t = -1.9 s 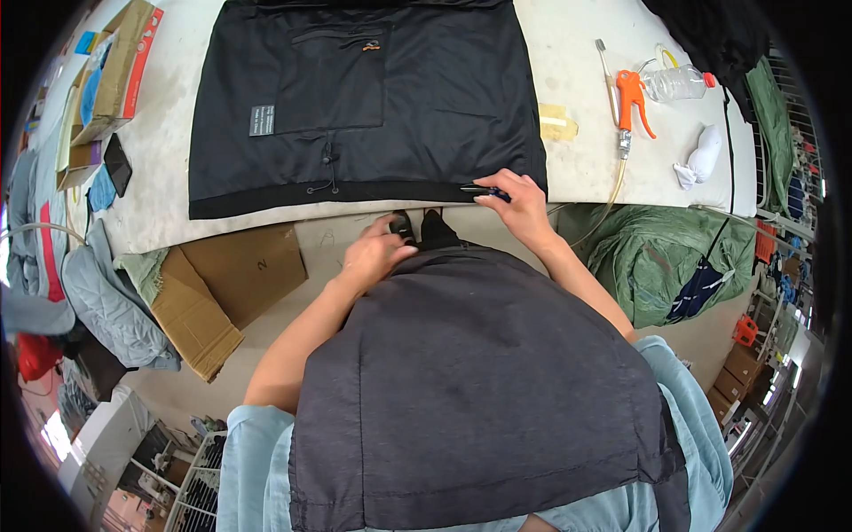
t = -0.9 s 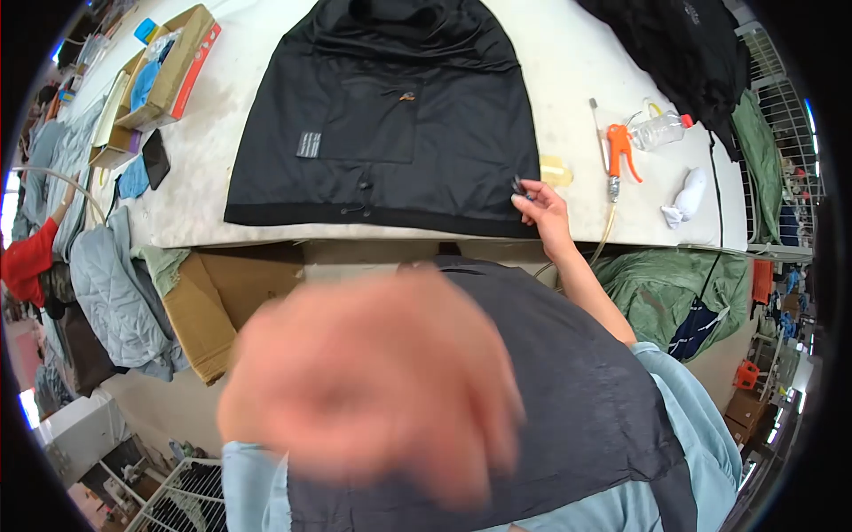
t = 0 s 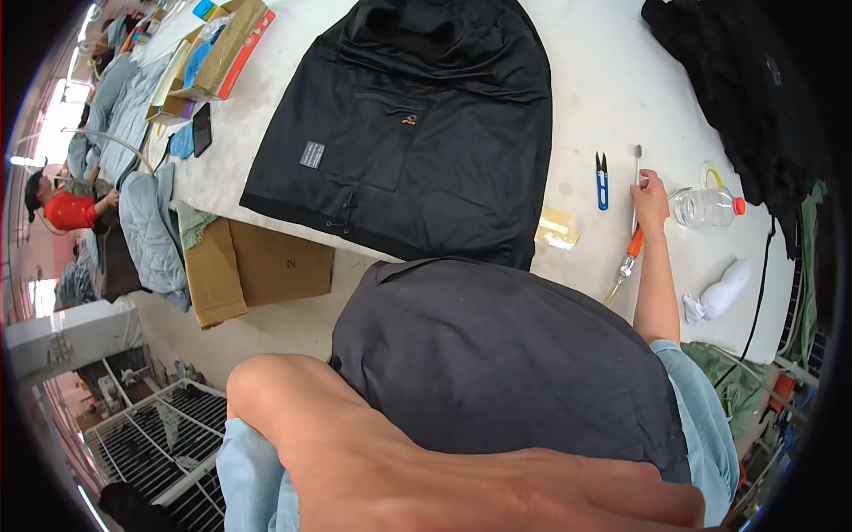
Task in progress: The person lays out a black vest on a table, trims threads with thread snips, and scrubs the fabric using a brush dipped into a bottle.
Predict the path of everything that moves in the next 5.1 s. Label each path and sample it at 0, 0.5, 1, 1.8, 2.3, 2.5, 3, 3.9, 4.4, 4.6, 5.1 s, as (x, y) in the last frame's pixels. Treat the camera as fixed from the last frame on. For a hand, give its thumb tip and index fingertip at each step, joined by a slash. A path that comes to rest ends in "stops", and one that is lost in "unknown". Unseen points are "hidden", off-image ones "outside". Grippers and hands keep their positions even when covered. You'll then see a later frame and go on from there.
white toothbrush: (638, 173) (752, 186) (700, 159) (309, 203) (323, 219) (338, 221) (379, 225) (378, 208) (370, 210) (359, 209) (324, 176)
clear plastic bottle with red cap: (706, 207) (706, 207) (611, 177) (338, 249) (328, 259) (332, 260) (347, 260) (351, 252) (348, 252) (343, 248) (206, 176)
right hand: (634, 186)/(639, 170) (738, 188)/(743, 185) (656, 172)/(657, 156) (375, 219)/(363, 200) (369, 237)/(356, 221) (377, 240)/(363, 226) (399, 243)/(384, 233) (401, 233)/(386, 224) (397, 234)/(383, 226) (392, 234)/(379, 226) (386, 198)/(382, 186)

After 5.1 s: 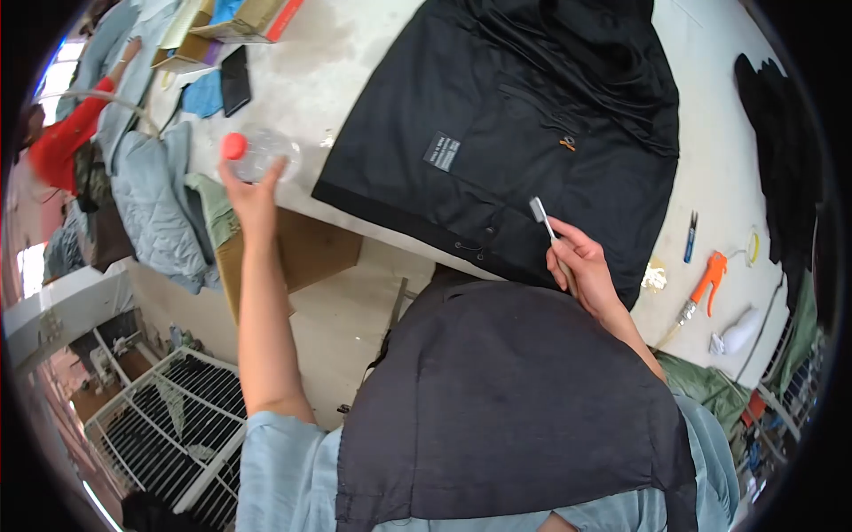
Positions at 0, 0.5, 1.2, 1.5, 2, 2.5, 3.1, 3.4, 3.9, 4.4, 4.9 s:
white toothbrush: (552, 239) (549, 231) (576, 245) (549, 235) (584, 246) (597, 252) (585, 241) (603, 214) (616, 188) (637, 146) (614, 187)
left hand: (286, 159)/(243, 147) (343, 200)/(330, 182) (483, 222)/(483, 179) (483, 222)/(482, 180) unknown
right hand: (556, 243)/(543, 222) (549, 242)/(531, 214) (570, 242)/(545, 224) (552, 232)/(523, 213) (575, 243)/(556, 226) (577, 245)/(561, 228) (587, 234)/(561, 215) (602, 207)/(573, 191) (605, 186)/(582, 167) (627, 146)/(603, 125) (612, 172)/(585, 158)

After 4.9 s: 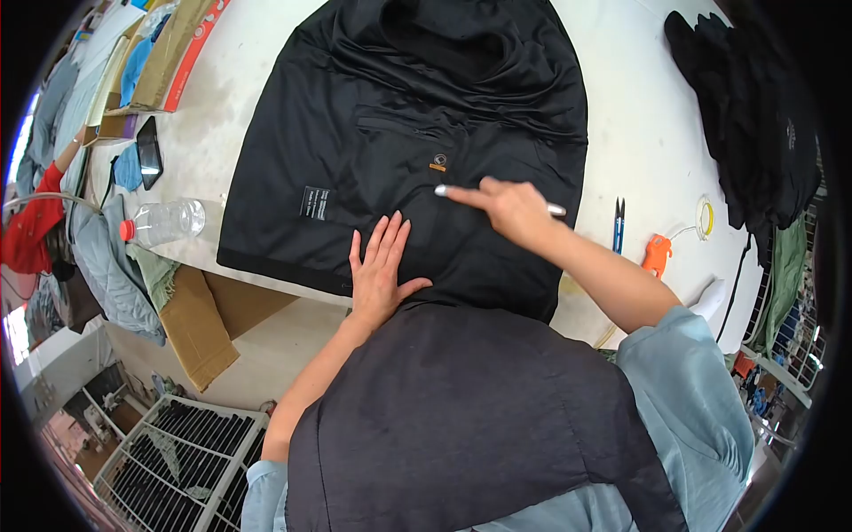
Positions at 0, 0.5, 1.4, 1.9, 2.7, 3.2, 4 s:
white toothbrush: (498, 199) (501, 202) (477, 187) (464, 180) (463, 146) (456, 180) (449, 178)
left hand: (426, 283)/(406, 223) (448, 204)/(443, 151) (451, 201)/(440, 135) (450, 122)/(468, 117) (455, 108)/(481, 101) (454, 109)/(481, 99) (457, 105)/(487, 88)
right hand: (494, 183)/(458, 175) (500, 194)/(465, 168) (486, 181)/(461, 144) (457, 193)/(462, 156) (457, 163)/(470, 118) (449, 197)/(463, 149) (449, 198)/(457, 148)

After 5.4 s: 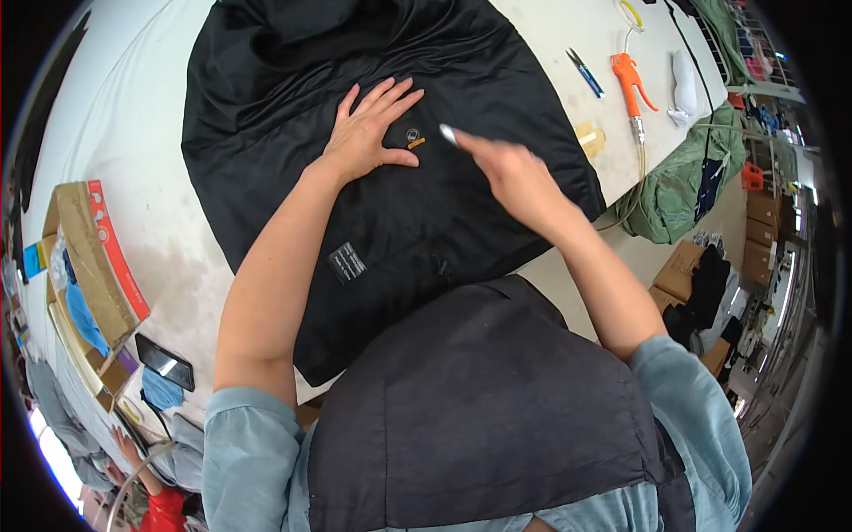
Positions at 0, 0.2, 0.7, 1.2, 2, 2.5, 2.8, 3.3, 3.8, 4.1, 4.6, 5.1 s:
white toothbrush: (489, 158) (483, 199) (534, 157) (476, 57) (443, 25) (469, 89) (441, 23) (494, 129) (523, 183) (492, 111) (459, 234) (463, 249)
left hand: (413, 163)/(422, 93) (412, 166)/(421, 94) (478, 281)/(482, 253) (523, 261)/(512, 240) (526, 259)/(516, 248) (523, 259)/(517, 250) (523, 259)/(517, 251) (523, 260)/(516, 250) (523, 260)/(518, 250) (524, 259)/(517, 250) (446, 269)/(392, 252) (452, 274)/(391, 259)
right hand: (487, 171)/(456, 144) (483, 205)/(452, 175) (521, 160)/(488, 152) (457, 77)/(422, 86) (422, 48)/(391, 63) (440, 77)/(406, 98) (420, 38)/(388, 50) (477, 140)/(452, 162) (502, 186)/(483, 204) (476, 118)/(443, 135) (463, 234)/(426, 255) (461, 241)/(432, 250)

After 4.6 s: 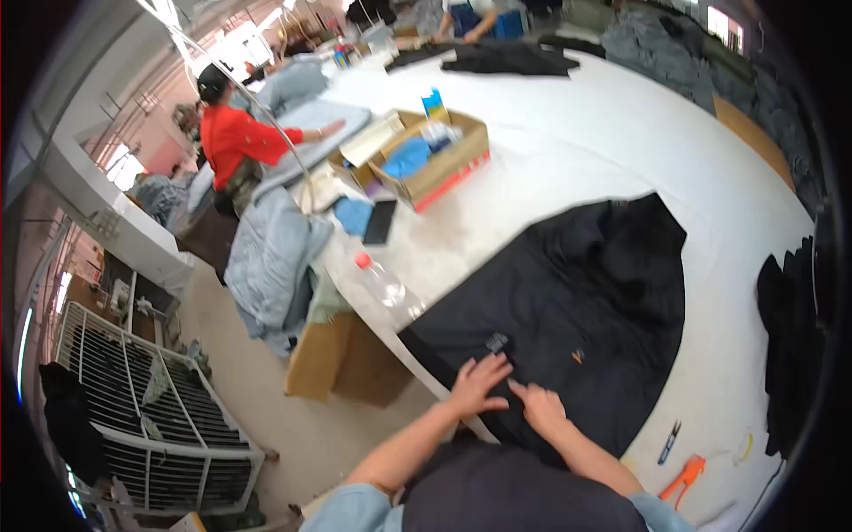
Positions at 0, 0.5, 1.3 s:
white toothbrush: (532, 399) (524, 405) (531, 421)
right hand: (533, 402)/(514, 384) (529, 402)/(517, 387) (538, 426)/(536, 404)

